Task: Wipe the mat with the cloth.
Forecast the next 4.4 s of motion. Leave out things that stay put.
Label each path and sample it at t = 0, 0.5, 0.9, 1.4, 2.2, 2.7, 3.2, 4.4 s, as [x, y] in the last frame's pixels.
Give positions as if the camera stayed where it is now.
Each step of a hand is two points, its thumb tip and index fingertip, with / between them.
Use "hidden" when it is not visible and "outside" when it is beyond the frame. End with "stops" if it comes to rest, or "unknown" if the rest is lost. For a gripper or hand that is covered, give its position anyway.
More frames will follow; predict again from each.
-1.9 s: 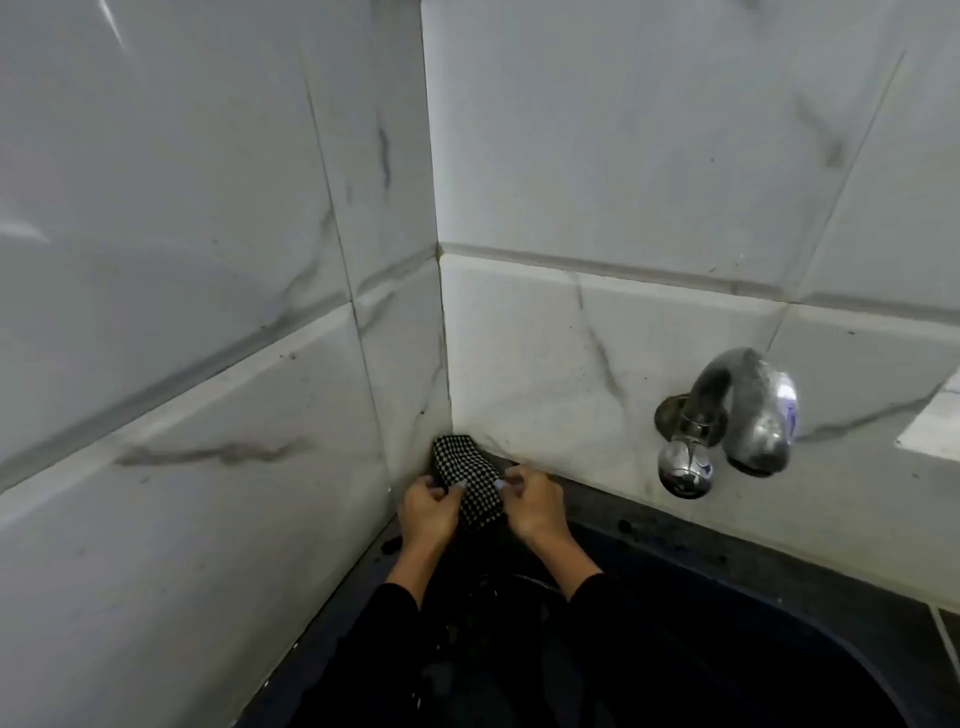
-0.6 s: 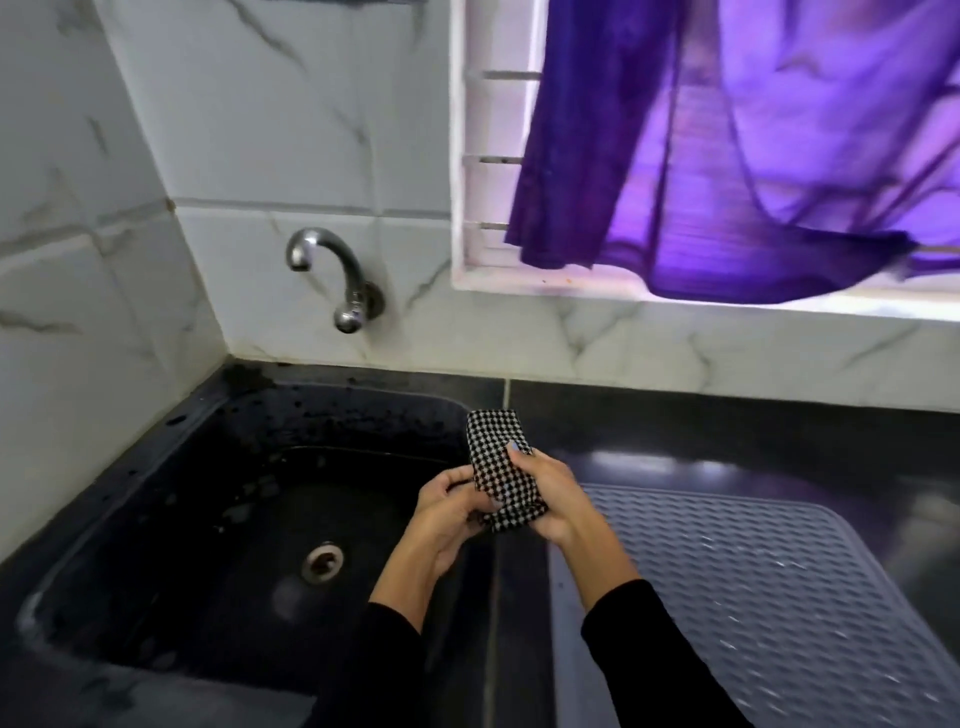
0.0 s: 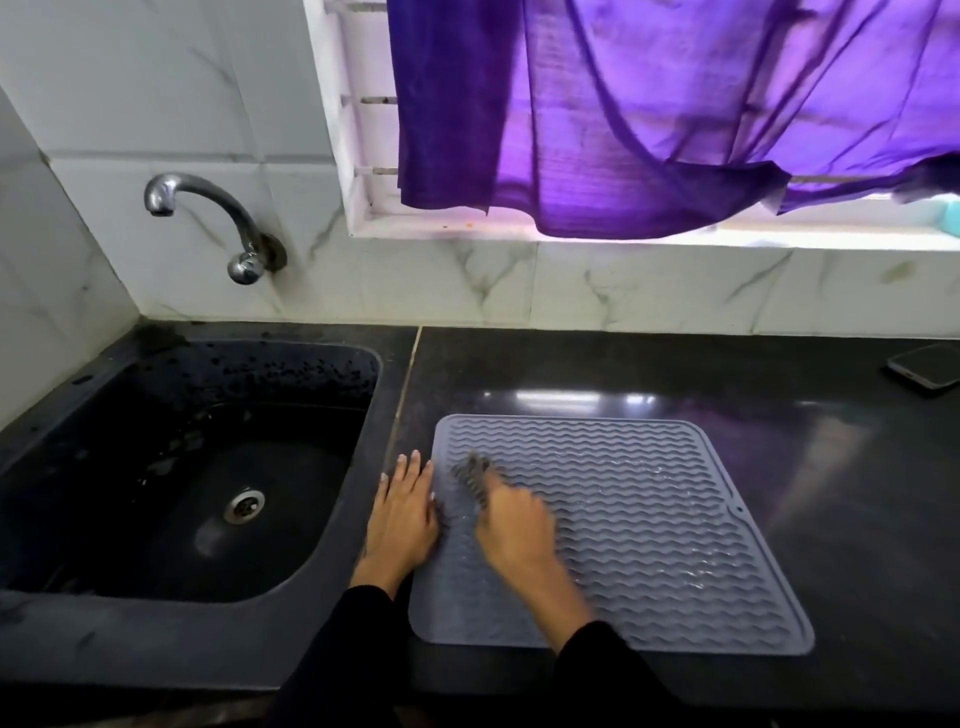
black and white checkered cloth: [474, 479] [469, 492] [463, 531] [457, 520] [452, 543] [462, 541] [545, 502] [616, 468]
left hand: [430, 491]/[427, 459] [428, 497]/[429, 463] [398, 499]/[422, 468] [403, 511]/[422, 465] [403, 535]/[420, 491] [403, 534]/[420, 491] [434, 488]/[422, 452] [441, 485]/[427, 452]
right hand: [492, 507]/[492, 478] [488, 502]/[476, 482] [436, 593]/[453, 574] [446, 611]/[457, 560] [462, 574]/[459, 541] [449, 596]/[448, 567] [533, 535]/[541, 506] [620, 485]/[617, 465]

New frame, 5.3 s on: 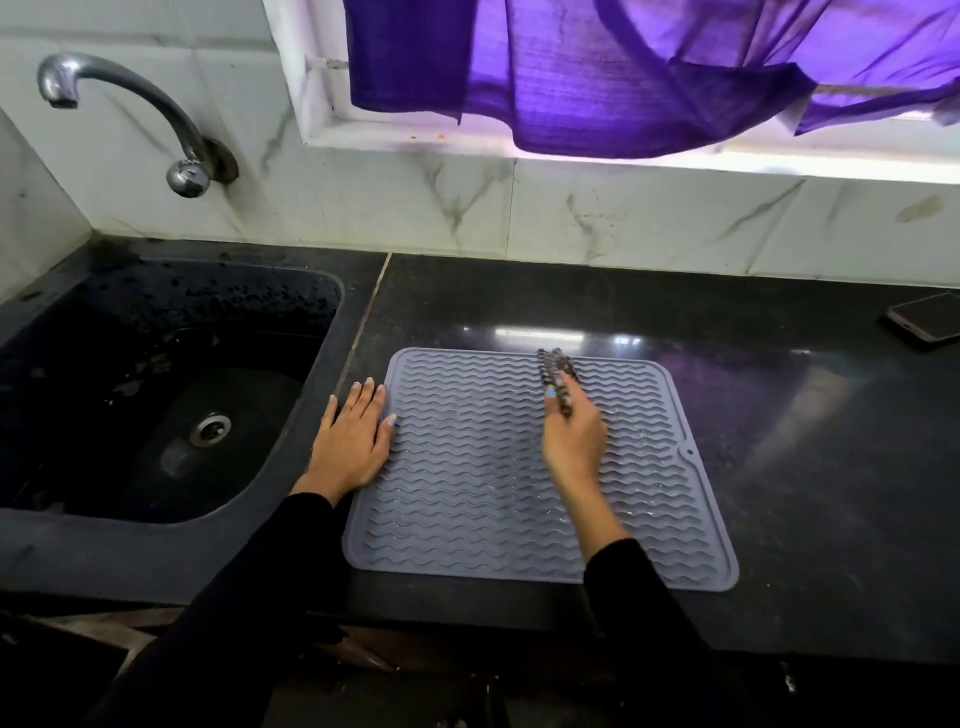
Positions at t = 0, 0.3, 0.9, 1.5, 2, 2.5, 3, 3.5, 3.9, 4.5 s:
black and white checkered cloth: [557, 377] [505, 400] [489, 372] [531, 357] [508, 366] [542, 364] [565, 371] [574, 377] [626, 369] [608, 388]
left hand: [391, 416]/[377, 383] [390, 410]/[380, 374] [403, 376]/[390, 353] [402, 383]/[390, 354] [402, 382]/[388, 353] [401, 377]/[383, 353] [397, 379]/[380, 354] [399, 379]/[380, 355] [400, 380]/[381, 356] [391, 379]/[384, 353]
right hand: [554, 393]/[565, 371] [497, 437]/[500, 392] [480, 396]/[484, 368] [538, 347]/[529, 347] [497, 387]/[502, 357] [530, 381]/[538, 355] [575, 356]/[569, 349] [551, 399]/[570, 362] [626, 359]/[624, 348] [595, 413]/[601, 373]

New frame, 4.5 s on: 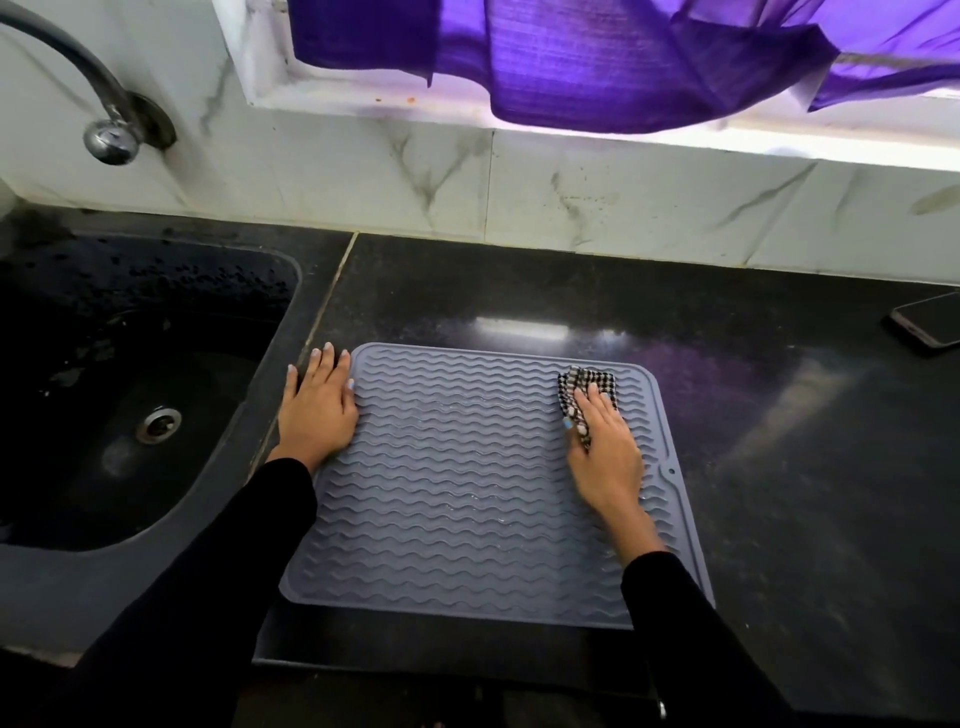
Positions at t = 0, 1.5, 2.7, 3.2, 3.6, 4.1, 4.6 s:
black and white checkered cloth: [586, 396] [628, 450] [587, 460] [585, 476] [619, 479] [499, 474] [452, 462]
left hand: [347, 381]/[341, 350] [346, 416]/[333, 382] [334, 440]/[321, 403] [333, 447]/[323, 408] [329, 451]/[321, 416] [321, 464]/[313, 424] [315, 475]/[311, 428]
right hand: [570, 424]/[579, 380] [596, 474]/[627, 431] [605, 463]/[597, 440] [552, 511]/[582, 459] [632, 472]/[616, 450] [474, 518]/[490, 460] [446, 495]/[461, 445]

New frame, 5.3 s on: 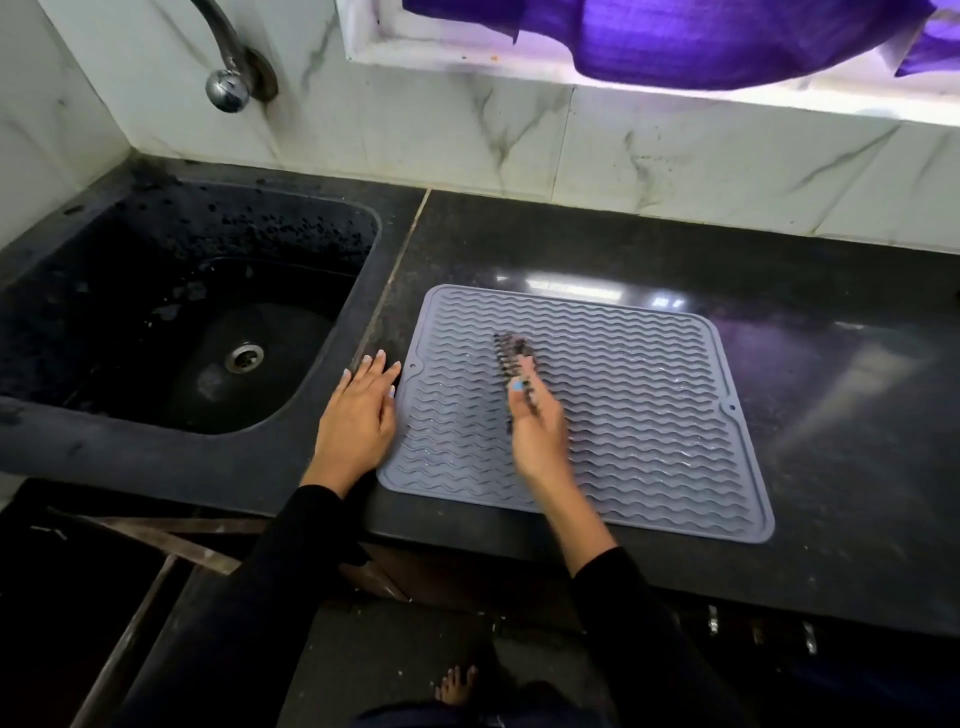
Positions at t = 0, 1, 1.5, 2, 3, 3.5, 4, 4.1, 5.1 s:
black and white checkered cloth: [514, 371] [415, 428] [415, 420] [426, 438] [562, 346] [526, 376] [533, 377] [533, 377] [548, 388]
left hand: [388, 388]/[392, 359] [367, 401]/[376, 369] [375, 408]/[374, 374] [375, 411]/[375, 380] [393, 372]/[389, 342] [419, 351]/[410, 319] [416, 350]/[421, 320] [418, 352]/[420, 320] [418, 354]/[409, 319]
right hand: [509, 382]/[517, 349] [413, 487]/[407, 447] [423, 434]/[420, 412] [432, 468]/[417, 438] [560, 363]/[566, 344] [516, 397]/[519, 362] [507, 408]/[529, 360] [506, 409]/[530, 360] [526, 415]/[542, 373]

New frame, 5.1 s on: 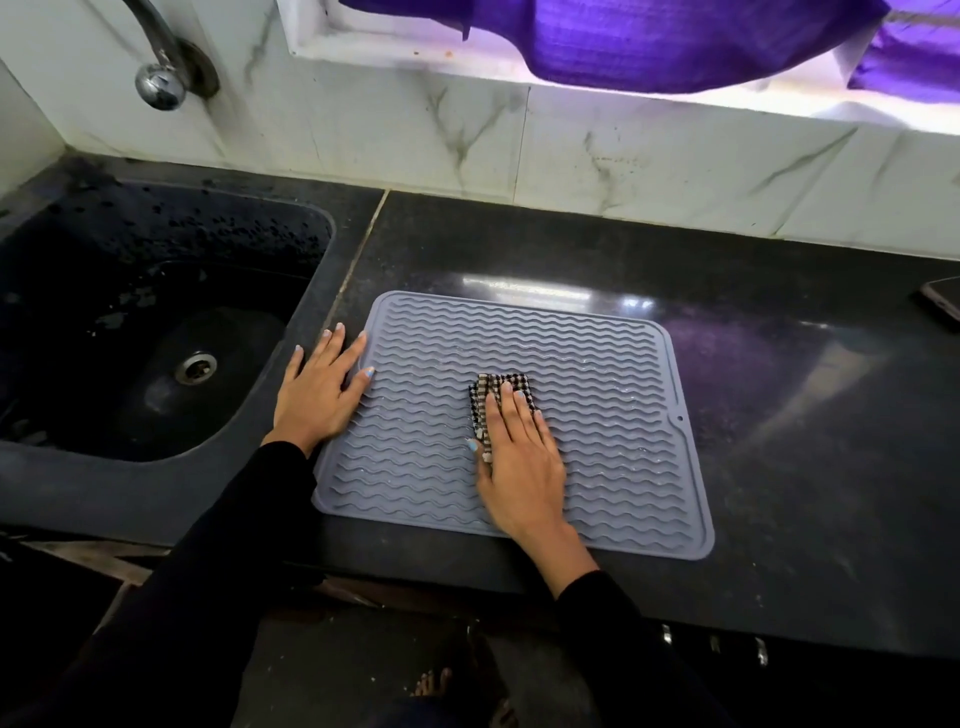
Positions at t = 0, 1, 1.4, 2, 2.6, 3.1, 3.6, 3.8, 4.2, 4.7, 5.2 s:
black and white checkered cloth: [499, 404] [526, 410] [605, 387] [617, 417] [627, 396] [663, 348] [635, 367] [655, 332] [593, 355] [539, 336] [540, 332]
left hand: [367, 369]/[360, 331] [367, 366]/[360, 330] [365, 365]/[359, 331] [364, 367]/[359, 332] [368, 369]/[359, 333] [365, 355]/[359, 330] [369, 344]/[360, 313] stops
right hand: [477, 433]/[495, 388] [501, 442]/[512, 392] [603, 406]/[605, 370] [640, 398]/[619, 381] [591, 419]/[626, 377] [663, 361]/[668, 342] [617, 387]/[631, 357] [659, 340]/[661, 331] [570, 369]/[589, 335] [539, 348]/[538, 333] [532, 345]/[534, 329]

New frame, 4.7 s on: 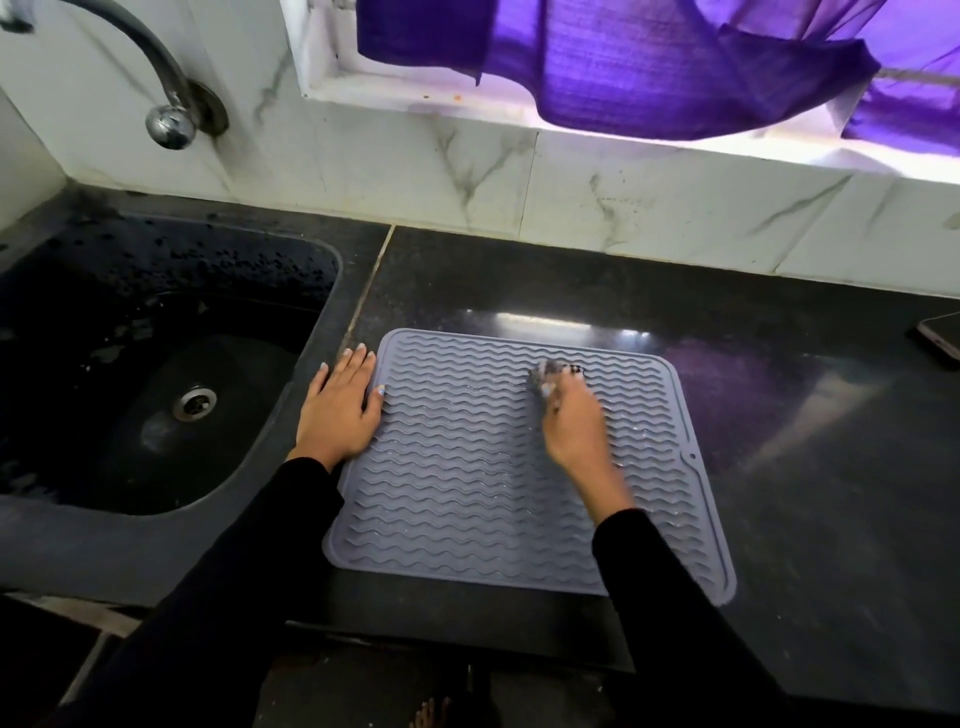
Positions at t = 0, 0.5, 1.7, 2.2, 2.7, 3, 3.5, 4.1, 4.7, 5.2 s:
black and white checkered cloth: [552, 378] [553, 373] [478, 381] [448, 367] [439, 389] [454, 373] [444, 388] [421, 418] [397, 436] [422, 432]
left hand: [379, 386]/[368, 351] [377, 387]/[368, 352] [376, 368]/[376, 335] [376, 364]/[375, 334] [374, 365]/[375, 334] [374, 364]/[374, 334] [374, 365]/[374, 334] [365, 408]/[363, 372] [356, 411]/[362, 371] [358, 411]/[362, 374]
right hand: [553, 391]/[551, 375] [545, 387]/[546, 369] [474, 397]/[470, 353] [456, 380]/[441, 369] [446, 412]/[428, 372] [459, 394]/[450, 363] [458, 400]/[441, 379] [407, 443]/[413, 401] [384, 465]/[387, 438] [422, 411]/[417, 396]

